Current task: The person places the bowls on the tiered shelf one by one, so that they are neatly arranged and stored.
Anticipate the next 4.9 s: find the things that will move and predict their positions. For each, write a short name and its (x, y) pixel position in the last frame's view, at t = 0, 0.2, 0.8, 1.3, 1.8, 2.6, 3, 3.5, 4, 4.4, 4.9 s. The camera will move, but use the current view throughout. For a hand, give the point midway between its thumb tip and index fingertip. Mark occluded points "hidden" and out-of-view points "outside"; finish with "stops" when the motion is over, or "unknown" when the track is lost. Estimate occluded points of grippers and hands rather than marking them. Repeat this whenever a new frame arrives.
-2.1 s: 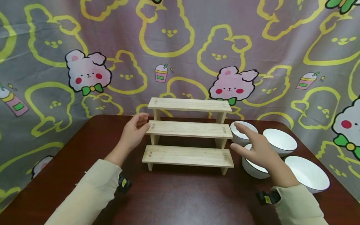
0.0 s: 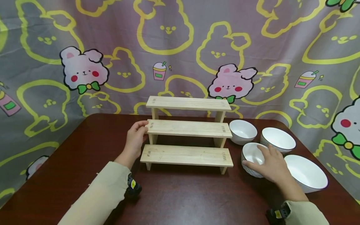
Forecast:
small white textured bowl with dark rim: (258, 160) (258, 160) (256, 160) (256, 160) (257, 159) (257, 149) (259, 140) (259, 132) (257, 126) (254, 120) (249, 113)
right hand: (253, 155) (253, 154) (254, 152) (254, 153) (254, 151) (255, 141) (257, 132) (256, 124) (254, 117) (250, 111) (243, 104)

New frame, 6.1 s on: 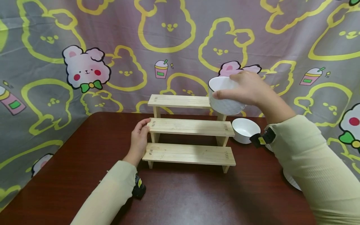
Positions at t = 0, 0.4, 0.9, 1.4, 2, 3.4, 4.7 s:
small white textured bowl with dark rim: (227, 96) (216, 92) (205, 88) (195, 88) (188, 88) (183, 94) (178, 91)
right hand: (221, 91) (211, 88) (201, 85) (190, 85) (183, 85) (178, 92) (169, 85)

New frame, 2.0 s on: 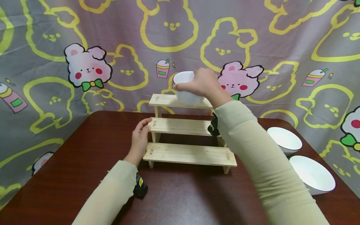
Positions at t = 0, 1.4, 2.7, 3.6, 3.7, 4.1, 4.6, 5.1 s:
small white textured bowl with dark rim: (190, 88) (184, 94) (180, 91) stops
right hand: (184, 85) (179, 92) (170, 85) (175, 77) (175, 74) (181, 68) (194, 59) (209, 55)

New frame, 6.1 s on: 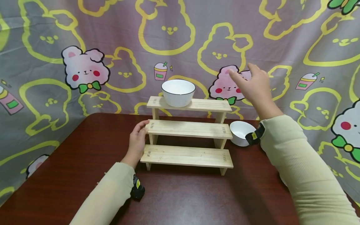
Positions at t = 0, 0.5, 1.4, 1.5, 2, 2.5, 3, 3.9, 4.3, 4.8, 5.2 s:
right hand: (241, 66) (249, 78) (251, 100) (250, 102) (248, 113) (244, 121) (242, 125) (241, 130) (241, 130) (241, 130) (243, 126)

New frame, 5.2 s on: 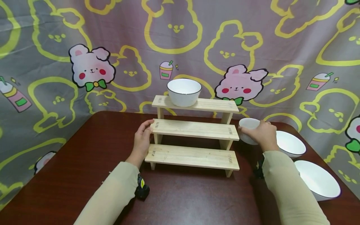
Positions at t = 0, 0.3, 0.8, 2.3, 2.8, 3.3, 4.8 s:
small white bowl with dark rim: (251, 131) (254, 128) (258, 121) (248, 98) (238, 100) (229, 101) (216, 97)
right hand: (251, 128) (254, 125) (257, 117) (249, 90) (239, 93) (229, 94) (214, 90)

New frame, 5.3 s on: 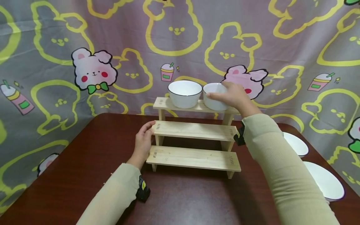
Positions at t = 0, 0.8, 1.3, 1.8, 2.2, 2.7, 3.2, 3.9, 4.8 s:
right hand: (215, 88) (221, 79) (236, 71) (261, 73) (280, 82) (307, 108) (323, 133) (332, 168) (317, 176)

